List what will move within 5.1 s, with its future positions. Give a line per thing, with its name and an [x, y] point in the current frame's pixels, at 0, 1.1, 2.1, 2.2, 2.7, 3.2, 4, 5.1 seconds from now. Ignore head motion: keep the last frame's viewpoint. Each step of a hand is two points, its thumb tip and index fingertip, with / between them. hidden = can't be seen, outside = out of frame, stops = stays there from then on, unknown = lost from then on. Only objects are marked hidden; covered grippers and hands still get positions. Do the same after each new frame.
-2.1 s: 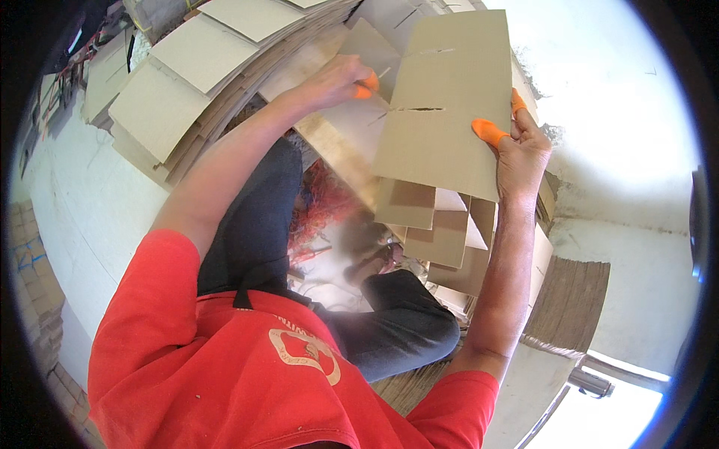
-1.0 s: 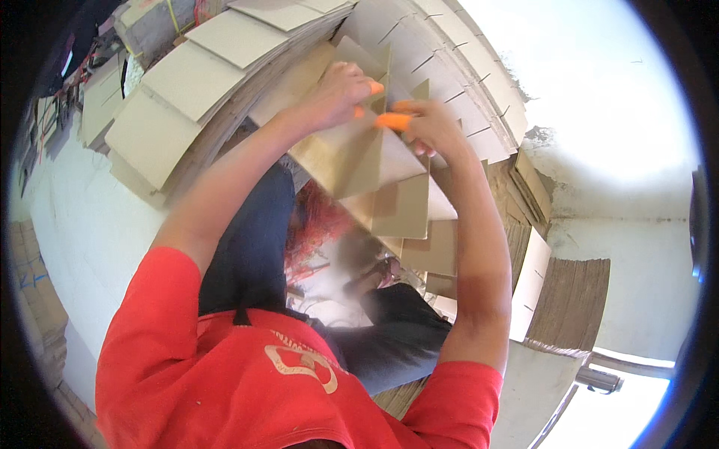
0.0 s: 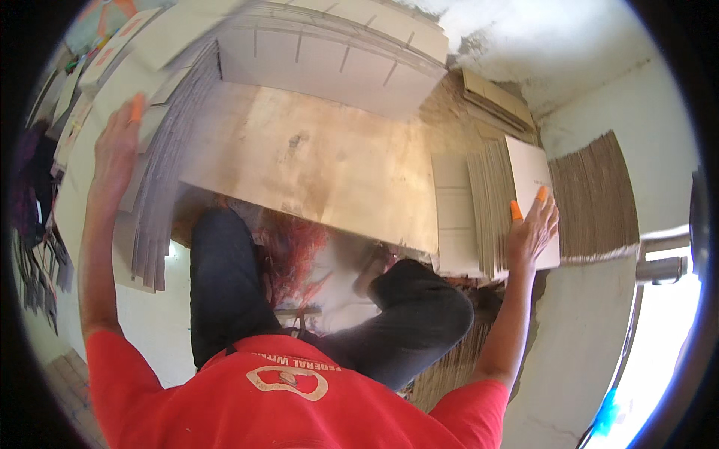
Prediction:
short two-slot cardboard sheet: [532, 196] [479, 107] [457, 79] [454, 83] [437, 84] [442, 89] [436, 79] [439, 91]
long slotted cardboard strip: [320, 73] [320, 73] [312, 81] [305, 83] [311, 103] [330, 127] [356, 154] [361, 153]
left hand: [133, 128]/[141, 96] [350, 71]/[357, 49] [372, 87]/[374, 86] [379, 94]/[380, 93] [399, 120]/[398, 116] [419, 133]/[423, 109] [365, 63]/[370, 56] [395, 66]/[406, 65]
right hand: [514, 203]/[543, 189] [502, 157]/[516, 141] [472, 132]/[485, 117] [469, 133]/[482, 117] [452, 130]/[470, 106] [443, 142]/[458, 117] [443, 143]/[458, 121] [450, 153]/[462, 123]

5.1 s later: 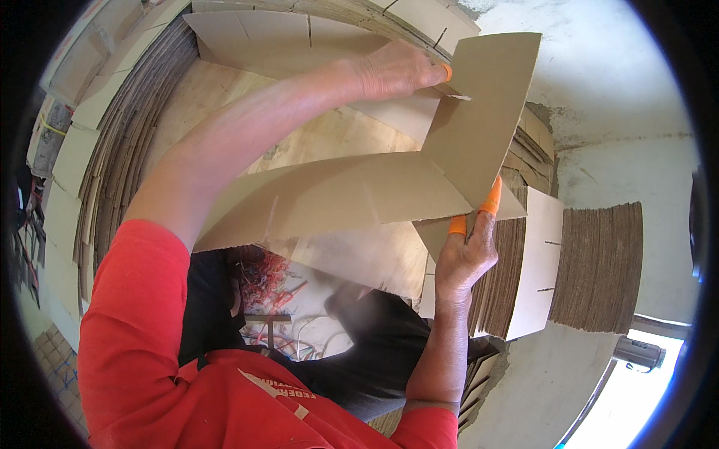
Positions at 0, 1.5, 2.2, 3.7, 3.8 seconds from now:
short two-slot cardboard sheet: [474, 135] [475, 136] [478, 151] [507, 185] [507, 187]
long slotted cardboard strip: [348, 194] [351, 201] [341, 198] [380, 208] [379, 209]
long slotted cardboard strip: [326, 56] [322, 66] [363, 113] [415, 148] [415, 148]
left hand: [417, 73]/[433, 74] [413, 85]/[415, 85] [454, 97]/[456, 71] [452, 87]/[453, 77] [438, 96]/[443, 85]
right hand: [464, 214]/[492, 184] [447, 219]/[488, 194] [457, 218]/[498, 193] [494, 242]/[526, 221] [495, 242]/[526, 221]

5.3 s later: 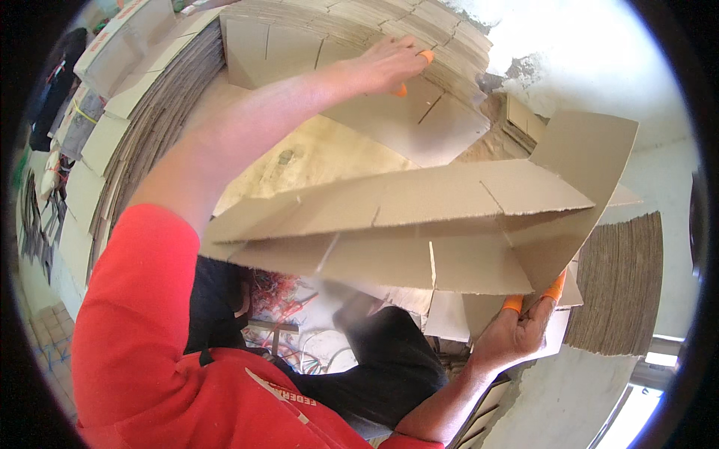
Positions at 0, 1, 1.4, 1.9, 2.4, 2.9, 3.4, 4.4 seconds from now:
short two-slot cardboard sheet: [558, 213] [411, 247] [420, 236] [407, 262] [394, 268] [394, 263] [411, 268] [401, 233]
long slotted cardboard strip: [382, 256] [276, 241] [279, 238] [284, 253] [277, 252] [283, 253] [280, 250] [272, 234]
long slotted cardboard strip: [404, 198] [277, 186] [285, 183] [290, 200] [263, 183] [266, 177] [272, 192] [273, 184]
long slotted cardboard strip: [354, 90] [311, 85] stops
short two-slot cardboard sheet: [556, 328] [556, 328] [556, 328] [556, 328] [559, 297] [599, 293] [645, 322] [478, 355]
left hand: [404, 85]/[417, 65] [208, 179]/[216, 168] [219, 183]/[238, 153] [233, 230]/[242, 198] [268, 229]/[275, 206] [296, 236]/[290, 230] [308, 252]/[318, 222] [307, 240]/[313, 224]
right hand: [523, 285]/[560, 269] [436, 300]/[444, 250] [428, 272]/[446, 239] [498, 306]/[527, 299] [534, 304]/[544, 318] [574, 304]/[598, 281] [614, 340]/[621, 340] [552, 327]/[604, 268]

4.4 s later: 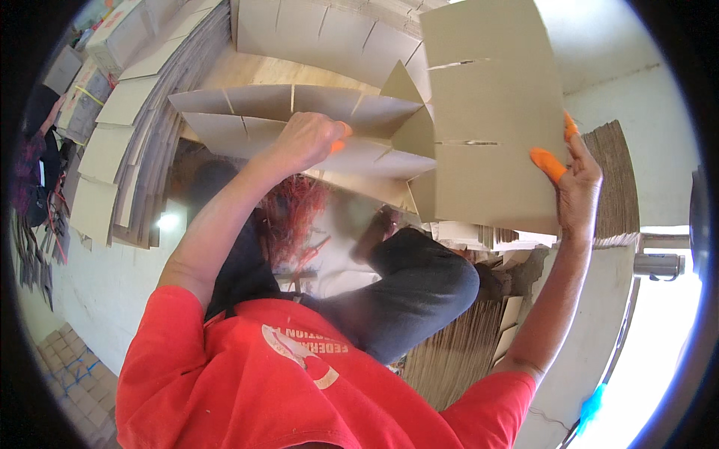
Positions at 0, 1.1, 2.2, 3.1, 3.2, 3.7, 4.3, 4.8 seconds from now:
short two-slot cardboard sheet: [413, 129] hidden [433, 201] [434, 193] [434, 187] [432, 178] [432, 147] [434, 145]
long slotted cardboard strip: [309, 146] [305, 157] [302, 144] [302, 144] [302, 144] [298, 145] [311, 144] [326, 144]
long slotted cardboard strip: [309, 104] [286, 109] [304, 89] [312, 88] [312, 88] [310, 95] [322, 97] [336, 92]
short two-slot cardboard sheet: [494, 112] [417, 130] [393, 119] [391, 117] [386, 118] [385, 118] [385, 128] [384, 141]
short two-slot cardboard sheet: [534, 175] [534, 175] [534, 175] [534, 175] [534, 175] [534, 175] [534, 177] [563, 156]
left hand: [339, 146]/[343, 133] [350, 131]/[355, 117] [323, 75]/[322, 70] [326, 73]/[329, 68] [328, 73]/[333, 68] [339, 141]/[337, 135] [411, 151]/[408, 142] [359, 129]/[364, 99]
right hand: [539, 150]/[558, 110] [453, 153]/[467, 104] [419, 132]/[428, 87] [421, 143]/[412, 93] [416, 144]/[409, 96] [401, 136]/[395, 87] [509, 200]/[537, 197] [555, 201]/[561, 185]

